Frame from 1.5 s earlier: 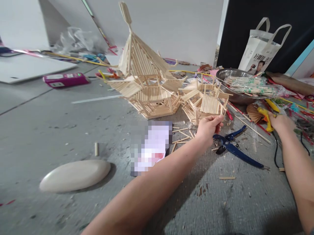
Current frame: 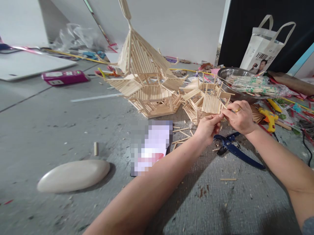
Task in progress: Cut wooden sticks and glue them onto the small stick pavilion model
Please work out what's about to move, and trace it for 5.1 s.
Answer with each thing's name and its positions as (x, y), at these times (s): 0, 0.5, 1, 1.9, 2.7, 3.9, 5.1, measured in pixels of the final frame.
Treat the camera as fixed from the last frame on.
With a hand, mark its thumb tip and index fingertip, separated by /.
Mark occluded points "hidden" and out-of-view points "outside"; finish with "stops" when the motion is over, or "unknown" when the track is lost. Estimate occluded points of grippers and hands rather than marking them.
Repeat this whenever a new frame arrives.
left hand: (224, 114)/(220, 120) (224, 113)/(219, 120) (224, 113)/(218, 119) (223, 112)/(219, 120) (223, 112)/(219, 120) (223, 115)/(221, 118) (225, 121)/(224, 128)
right hand: (225, 112)/(221, 113) (224, 111)/(221, 111) (224, 112)/(220, 111) (228, 112)/(223, 105) (226, 112)/(221, 106) (226, 113)/(222, 106) (233, 113)/(231, 101)

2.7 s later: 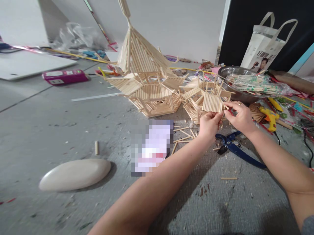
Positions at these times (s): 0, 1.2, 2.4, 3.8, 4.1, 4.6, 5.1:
long wooden stick: hidden hidden hidden (243, 116) (243, 116) (243, 116) (256, 117)
left hand: (223, 111)/(220, 119) (224, 114)/(222, 117) (226, 120)/(225, 127) (201, 141)/(202, 143) (199, 140)/(198, 142) (204, 138)/(201, 138) (210, 136)/(208, 137)
right hand: (226, 111)/(222, 105) (226, 112)/(223, 105) (233, 112)/(232, 100) (241, 130)/(237, 129) (242, 136)/(240, 139) (249, 117)/(246, 115) (253, 113)/(249, 108)

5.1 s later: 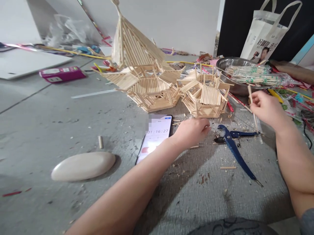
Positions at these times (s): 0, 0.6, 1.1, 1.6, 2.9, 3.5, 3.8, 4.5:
long wooden stick: (253, 108) (236, 114) (230, 114) (232, 114) (219, 128) (219, 127) (219, 127) (218, 132)
short wooden stick: (228, 168) (228, 168) hidden hidden (222, 112) stops
left hand: (209, 128)/(207, 130) (223, 133)/(220, 142) (218, 132)/(213, 138) (221, 131)/(220, 139) (225, 139)/(221, 142) (225, 140)/(221, 143) (225, 139)/(221, 143) (224, 128)/(225, 131)
right hand: (251, 105)/(248, 100) (233, 115)/(235, 115) (228, 165)/(226, 169) (232, 134)/(232, 136) (221, 108)/(219, 111) (221, 108)/(219, 111) (221, 108)/(219, 112) (223, 111)/(219, 116)

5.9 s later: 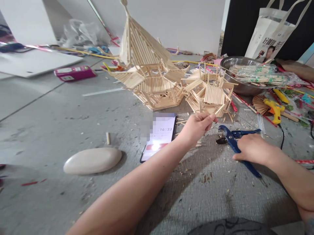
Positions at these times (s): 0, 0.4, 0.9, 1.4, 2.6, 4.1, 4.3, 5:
blue cutter: (233, 140) (249, 125) (258, 98) (264, 98) (228, 123) (233, 143) (233, 143) (243, 132)
long wooden stick: (212, 119) (210, 107) (226, 120) (237, 130) (217, 116) (202, 158) (202, 158) (201, 161)
left hand: (215, 115)/(217, 124) (212, 109)/(212, 118) (225, 123)/(224, 132) (233, 132)/(233, 141) (217, 119)/(217, 128) (219, 140)/(217, 150) (219, 141)/(216, 149) (223, 143)/(218, 149)
right hand: (235, 155)/(241, 152) (258, 137)/(262, 135) (258, 117)/(250, 111) (254, 124)/(238, 111) (236, 136)/(231, 127) (238, 155)/(240, 157) (237, 155)/(240, 156) (246, 144)/(250, 146)

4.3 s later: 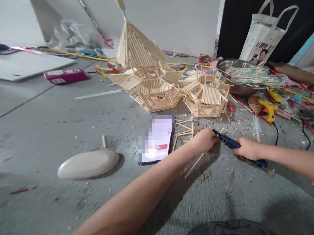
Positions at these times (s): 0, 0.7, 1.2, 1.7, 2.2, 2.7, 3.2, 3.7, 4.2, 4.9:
blue cutter: (230, 142) (240, 130) (233, 124) (234, 123) (237, 118) (229, 124) (229, 125) (230, 125) (230, 126) (235, 119)
short wooden stick: hidden hidden hidden (198, 111) (219, 120) (218, 126) (218, 126) hidden hidden (220, 120)
left hand: (217, 140)/(214, 148) (221, 142)/(216, 148) (186, 128)/(192, 128) (196, 120)/(195, 123) (220, 124)/(220, 127) (222, 128)/(222, 128) (222, 129)/(221, 131) (222, 128)/(221, 132) (223, 129)/(222, 132) (222, 124)/(220, 127)
right hand: (235, 154)/(238, 154) (243, 142)/(247, 144) (238, 134)/(239, 128) (238, 134)/(237, 123) (237, 129)/(236, 116) (232, 135)/(230, 121) (232, 136)/(231, 123) (233, 137)/(232, 128) (233, 137)/(232, 129) (234, 129)/(236, 127)

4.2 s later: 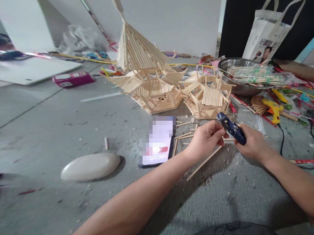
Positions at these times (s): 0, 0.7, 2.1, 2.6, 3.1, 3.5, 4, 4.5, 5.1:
blue cutter: (233, 128) (237, 120) (235, 131) stops
short wooden stick: hidden (222, 122) (224, 104) stops
left hand: (225, 131)/(223, 135) (224, 127)/(222, 130) (225, 106)/(226, 112) (225, 105)/(225, 112) (225, 108)/(225, 112) (226, 106)/(225, 111) (227, 109)/(225, 112) (225, 108)/(224, 111) (225, 107)/(225, 112)
right hand: (236, 140)/(235, 131) (237, 131)/(239, 129) (232, 108)/(226, 106) (227, 103)/(223, 104) (226, 103)/(222, 102) stops

